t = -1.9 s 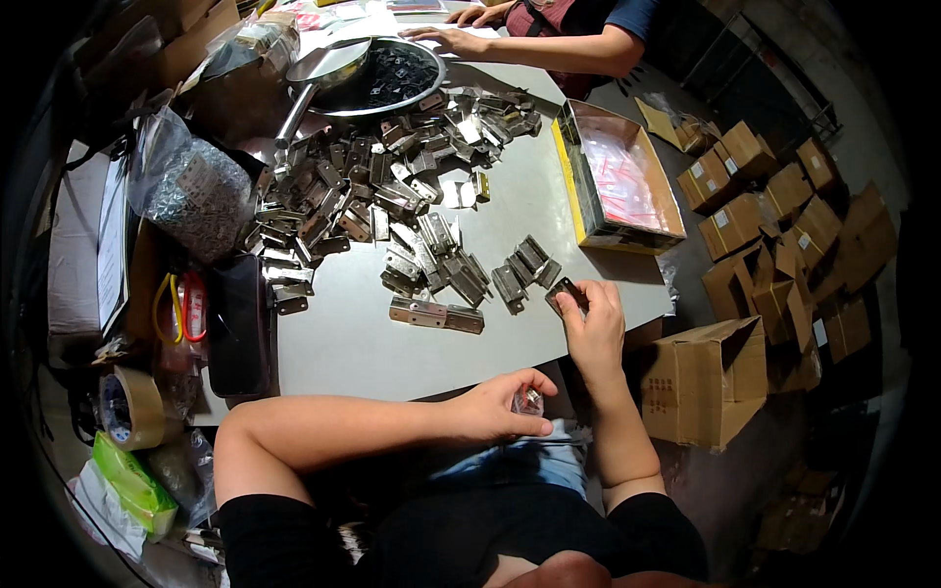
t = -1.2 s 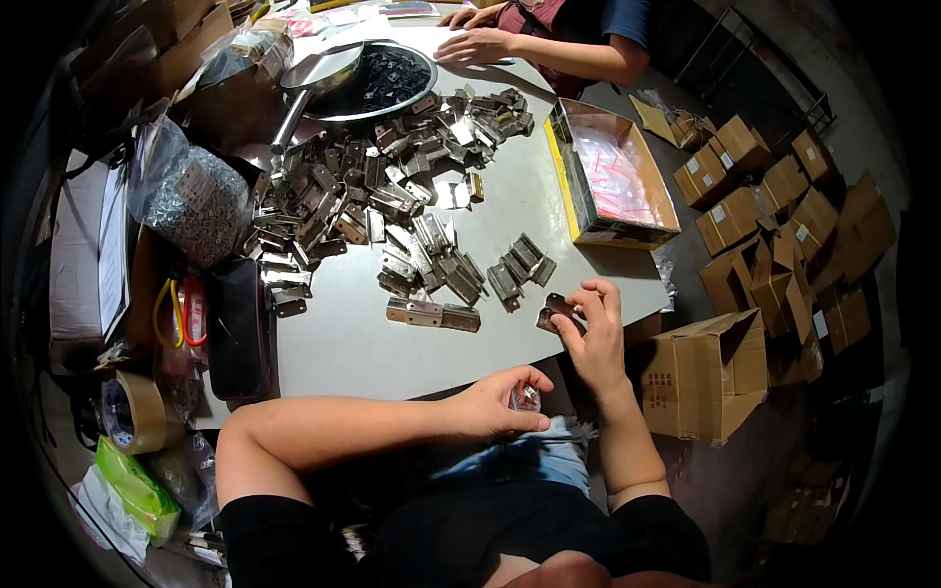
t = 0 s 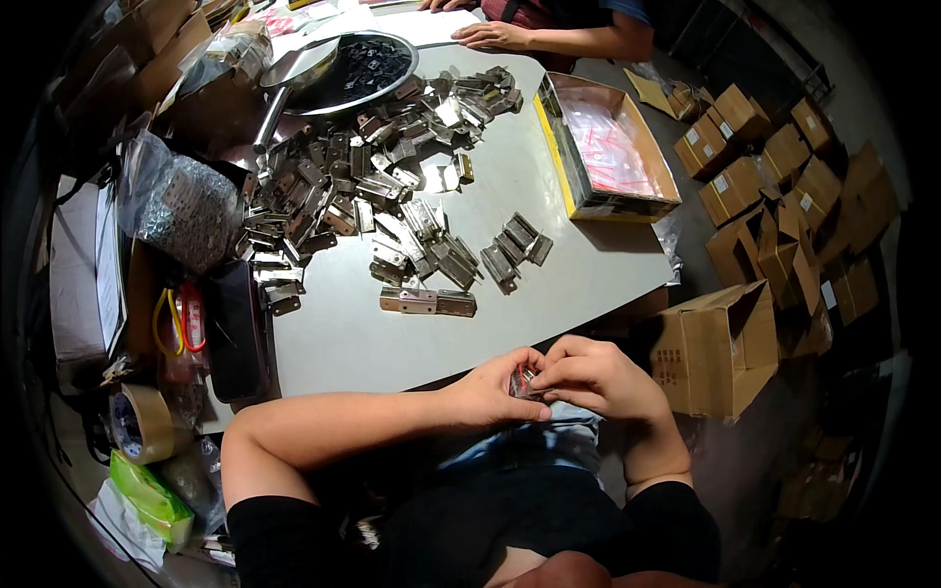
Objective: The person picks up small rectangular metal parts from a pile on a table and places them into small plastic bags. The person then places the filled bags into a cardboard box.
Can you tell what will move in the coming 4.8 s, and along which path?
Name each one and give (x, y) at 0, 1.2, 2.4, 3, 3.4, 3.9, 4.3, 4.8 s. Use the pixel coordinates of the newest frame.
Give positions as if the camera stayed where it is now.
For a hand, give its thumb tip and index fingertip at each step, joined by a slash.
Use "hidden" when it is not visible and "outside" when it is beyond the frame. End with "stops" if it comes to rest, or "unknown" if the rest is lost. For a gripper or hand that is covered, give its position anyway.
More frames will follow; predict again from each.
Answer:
small clear zip bag: (523, 385) (507, 315) (521, 324) hidden hidden hidden hidden hidden
small clear zip bag: hidden hidden hidden hidden (598, 166) (539, 359) (515, 366) (531, 358)
left hand: (550, 415)/(550, 376) (523, 329)/(509, 289) (492, 313)/(491, 307) (504, 335)/(497, 316) (521, 335)/(510, 315) (524, 351)/(539, 332) (528, 357)/(521, 352) (527, 364)/(530, 345)
right hand: (548, 395)/(538, 381) (530, 331)/(535, 319) (549, 331)/(558, 323) (661, 213)/(664, 202) (607, 166)/(604, 157) (545, 349)/(555, 335) (559, 343)/(574, 321) (539, 388)/(540, 357)

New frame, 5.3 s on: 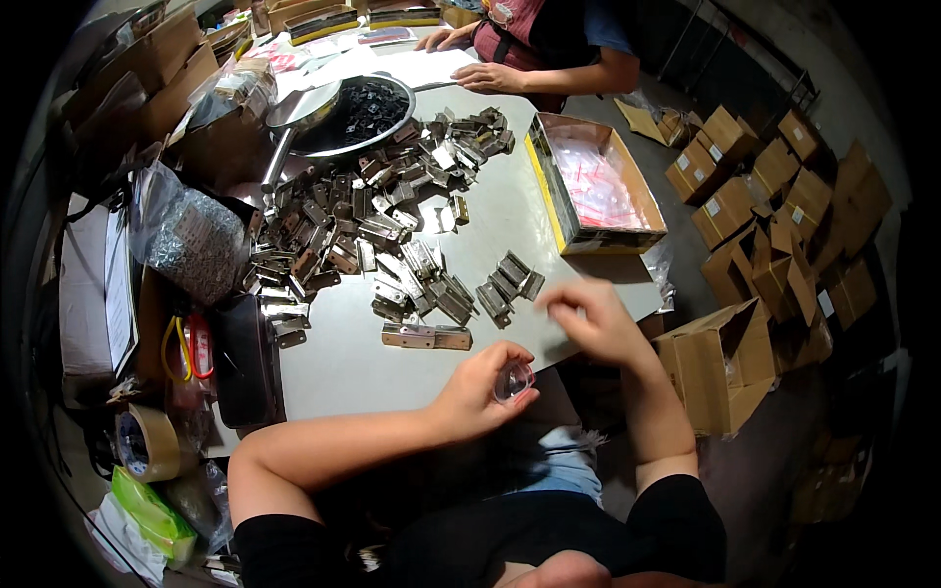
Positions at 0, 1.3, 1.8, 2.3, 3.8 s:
small clear zip bag: (513, 382) (525, 394) (529, 416) stops
small metal hinge: (531, 285) (536, 308) (555, 313) (536, 391) hidden
small metal hinge: (513, 269) (513, 269) (513, 269) (513, 269) (524, 403)
small metal hinge: (503, 285) (535, 317) (552, 328) (548, 304) (527, 406)
left hand: (535, 401)/(526, 364) (548, 411)/(540, 375) (549, 434)/(545, 400) (551, 436)/(545, 412) (551, 436)/(554, 407)
right hand: (556, 314)/(543, 302) (550, 303)/(557, 298) (573, 325)/(575, 313) (561, 384)/(558, 376) (543, 413)/(532, 399)

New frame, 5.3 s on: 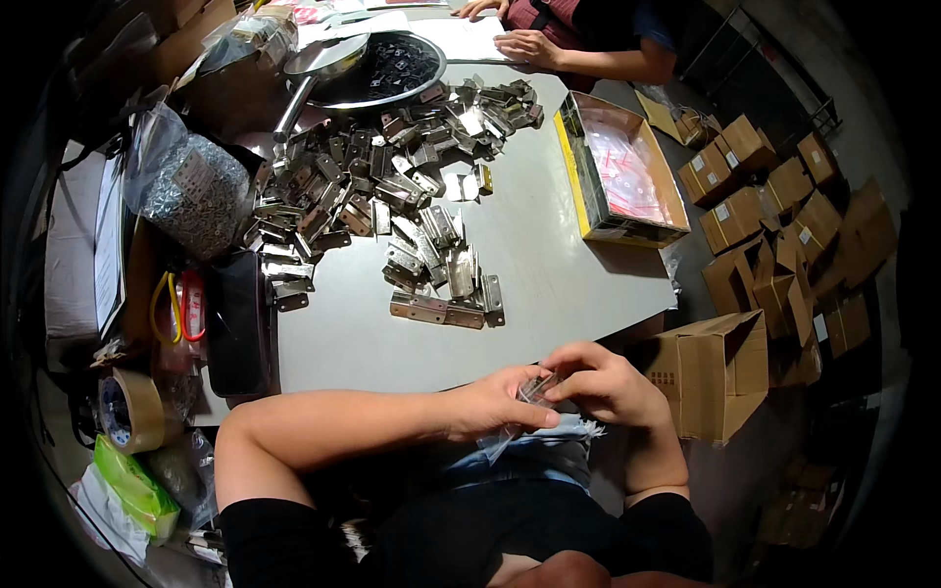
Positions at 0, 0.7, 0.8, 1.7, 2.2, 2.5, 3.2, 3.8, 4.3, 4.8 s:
small clear zip bag: (523, 406) (537, 413) (536, 414) (535, 411) (534, 410) (533, 402) (528, 407) (533, 350) (538, 332) (527, 338)
small metal hinge pieces: (491, 297) (534, 307) (535, 306) (578, 318) (560, 315) (560, 316) (536, 399) hidden hidden hidden
left hand: (559, 420)/(564, 395) (558, 441)/(564, 415) (557, 441)/(564, 415) (556, 439)/(561, 411) (555, 439)/(560, 411) (557, 430)/(561, 398) (558, 432)/(557, 394) (545, 377)/(545, 318) (525, 332)/(523, 318) (520, 326)/(517, 326)
right hand: (566, 398)/(553, 392) (539, 301)/(539, 287) (542, 301)/(543, 287) (574, 321)/(578, 303) (567, 317)/(565, 300) (569, 327)/(570, 318) (547, 409)/(550, 395) (552, 373)/(557, 363) (553, 340)/(556, 331) (537, 336)/(538, 315)

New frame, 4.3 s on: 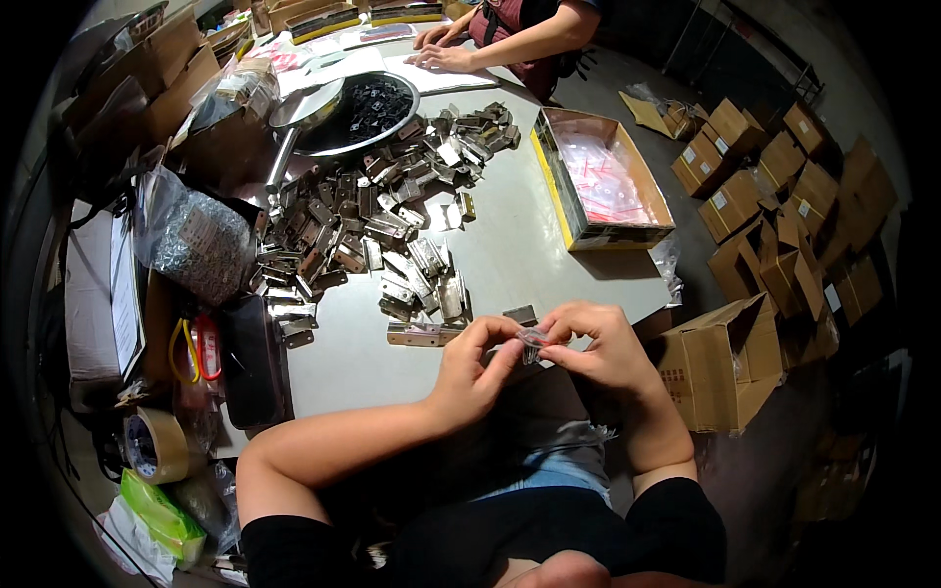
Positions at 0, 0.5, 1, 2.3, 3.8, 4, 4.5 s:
small clear zip bag: (529, 345) (520, 352) (544, 358) hidden hidden hidden hidden
small clear zip bag: hidden hidden hidden (542, 358) (538, 383) (530, 404) (546, 420)
left hand: (517, 346)/(515, 334) (511, 341)/(509, 341) (505, 350)/(500, 347) (539, 378)/(528, 318) (535, 399)/(545, 359) (541, 413)/(548, 379) (550, 439)/(559, 411)
right hand: (544, 352)/(546, 343) (528, 349)/(528, 329) (579, 360)/(590, 360) (570, 352)/(585, 349) (547, 433)/(536, 399) (550, 404)/(535, 390) (482, 301)/(466, 289)

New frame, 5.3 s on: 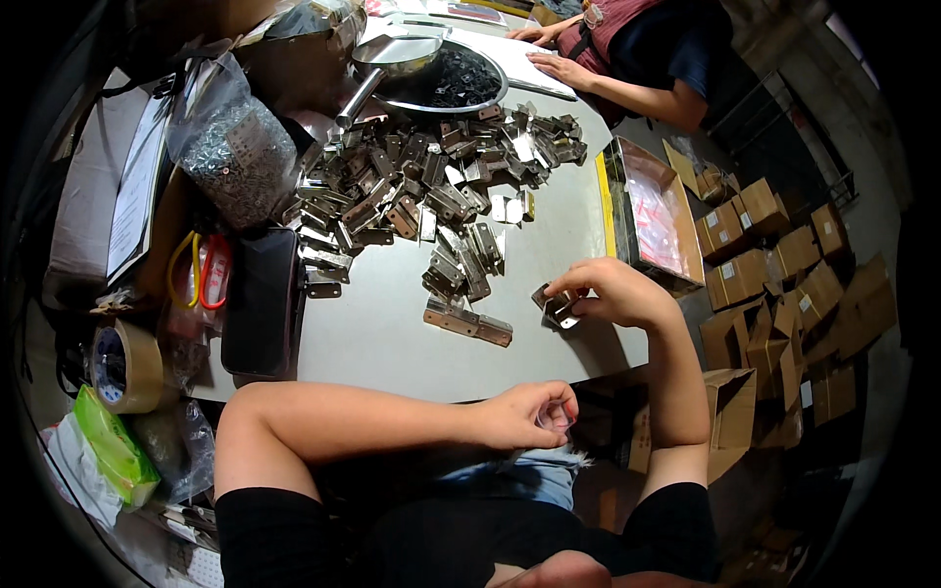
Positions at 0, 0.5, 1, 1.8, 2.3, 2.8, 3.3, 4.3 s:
small metal hinge: (556, 313) (562, 335) (564, 354) (563, 366) hidden hidden hidden hidden
shiny metal hinge pieces: (559, 304) (568, 327) (568, 346) (563, 363) (547, 424) (546, 424) (546, 424) hidden
small metal hinge: (545, 297) (563, 293) (563, 293) (563, 293) (563, 293) (569, 321) (558, 325) (553, 383)
right hand: (576, 312)/(550, 295) (571, 335)/(574, 316) (577, 353)/(584, 335) (569, 369)/(574, 357) (568, 309)/(575, 304) (589, 326)/(594, 320) (577, 326)/(582, 326) (563, 378)/(557, 366)

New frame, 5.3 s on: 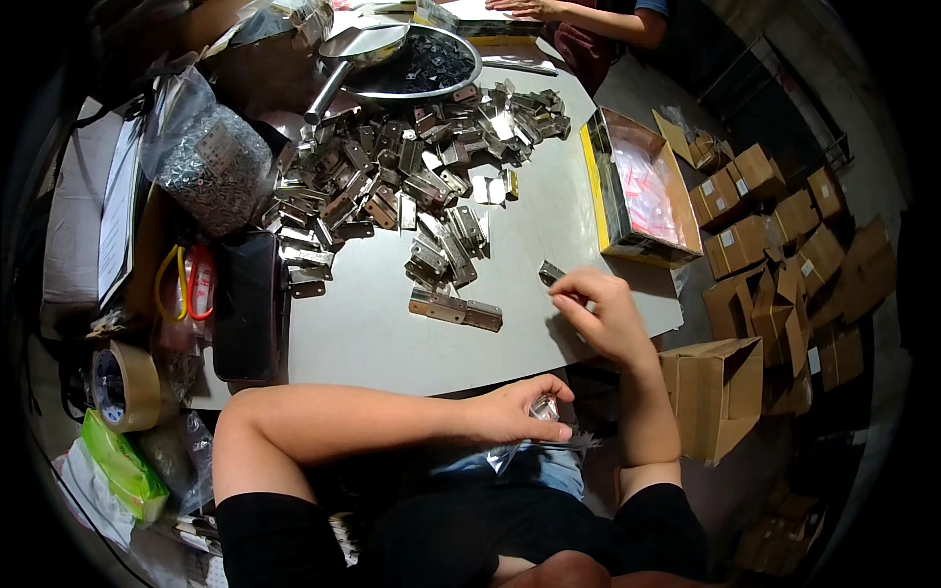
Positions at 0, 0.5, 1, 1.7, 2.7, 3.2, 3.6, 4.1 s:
small metal hinge: (551, 273) (551, 273) (550, 272) (559, 290) (551, 400) hidden hidden hidden
small metal hinge: (482, 315) (531, 345) (554, 274) (559, 303) (547, 401) hidden hidden hidden
copper-tinted metal hinge pieces: (437, 304) (437, 304) (437, 304) (437, 304) (437, 304) (433, 304) (491, 324) (558, 357)
left hand: (569, 437)/(572, 405) (561, 455)/(565, 421) (559, 450)/(566, 419) (559, 448)/(567, 415) (565, 431)/(568, 388) (561, 457)/(576, 409) (562, 451)/(576, 405) (569, 415)/(574, 380)
right hand: (551, 315)/(548, 298) (532, 357)/(536, 332) (557, 281)/(562, 275) (569, 306)/(572, 299) (561, 412)/(559, 395) (488, 325)/(459, 313) (500, 326)/(475, 316) (567, 353)/(569, 347)

